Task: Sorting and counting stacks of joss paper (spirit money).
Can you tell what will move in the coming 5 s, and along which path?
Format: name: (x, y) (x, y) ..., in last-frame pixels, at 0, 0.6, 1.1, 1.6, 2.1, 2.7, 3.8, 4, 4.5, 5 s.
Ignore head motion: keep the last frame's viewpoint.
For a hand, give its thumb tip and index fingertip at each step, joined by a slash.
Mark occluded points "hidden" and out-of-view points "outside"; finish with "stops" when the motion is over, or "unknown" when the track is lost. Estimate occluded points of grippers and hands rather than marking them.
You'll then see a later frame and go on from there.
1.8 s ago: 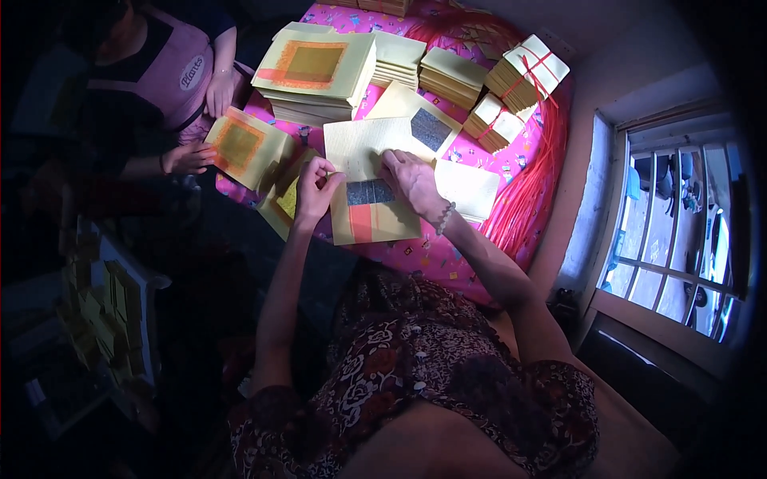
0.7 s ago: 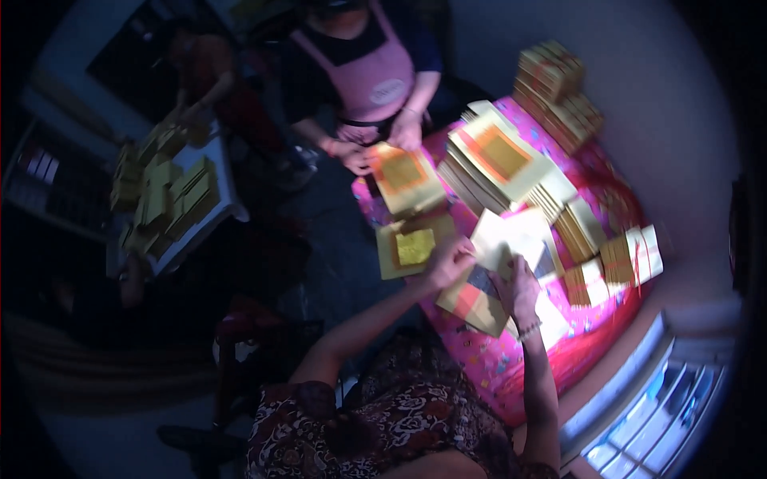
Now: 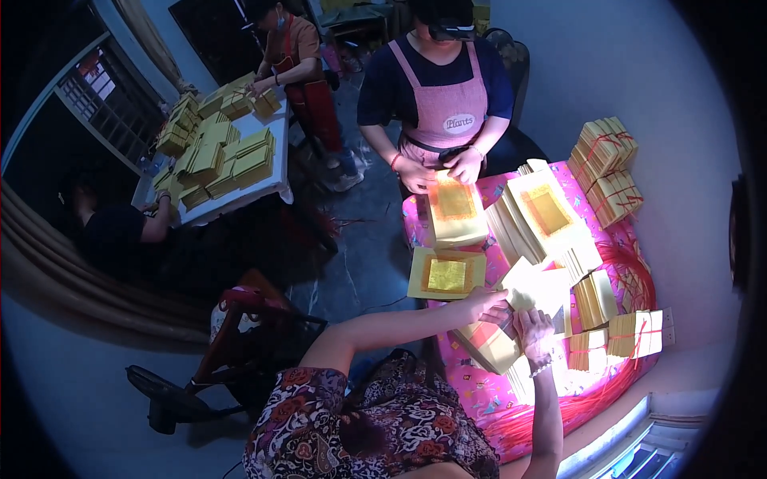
yellow joss paper sheet with silver foil: (536, 291) (584, 316) (554, 370) (532, 366) (532, 366) (531, 367) (549, 374) stops
yellow joss paper sheet with silver foil: (494, 339) (494, 339) (494, 339) (494, 339) (494, 339) (494, 339) (494, 339) (494, 339) (518, 320) (520, 322)
left hand: (508, 291)/(505, 298) (539, 306)/(538, 307) (496, 401)/(519, 379) (493, 395)/(514, 379) (499, 395)/(514, 377) (513, 358)/(519, 336) (522, 390)/(539, 369) (492, 367)/(505, 357) (464, 339)/(478, 327) (468, 337)/(475, 328)
right hand: (516, 319)/(522, 317) (570, 337)/(572, 331) (544, 388)/(543, 385) (527, 384)/(529, 387) (531, 382)/(538, 386) (527, 380)/(536, 391) (550, 380)/(552, 381) (557, 368)/(563, 363) (483, 359)/(499, 343) (488, 360)/(505, 347)

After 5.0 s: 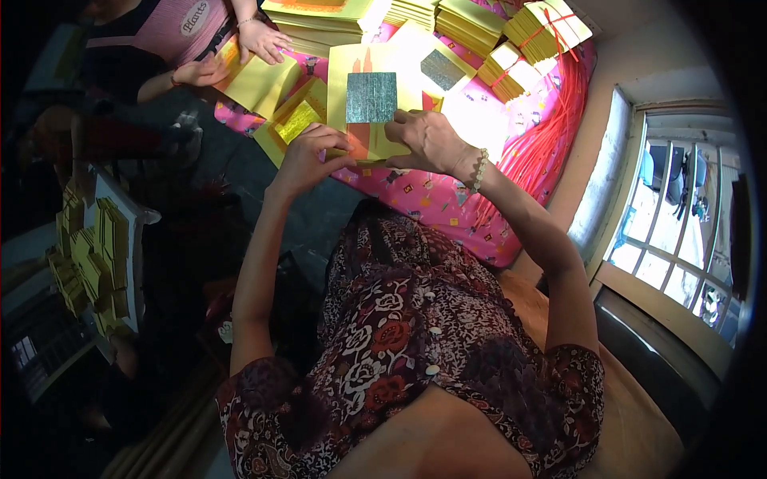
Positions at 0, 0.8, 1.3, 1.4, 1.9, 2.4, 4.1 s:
yellow joss paper sheet with silver foil: (373, 101) (372, 97) (377, 104) (378, 103) (383, 85) (383, 79) (385, 87)
left hand: (351, 162)/(348, 148) (349, 159)/(344, 146) (344, 154)/(348, 135) (339, 144)/(346, 126) (352, 104)/(349, 97) (353, 97)/(341, 84) (365, 109)/(361, 102)
right hand: (394, 163)/(398, 135) (393, 159)/(398, 133) (398, 148)/(405, 143) (403, 148)/(408, 143) (417, 117)/(424, 106) (414, 93)/(434, 106) (415, 99)/(430, 98)

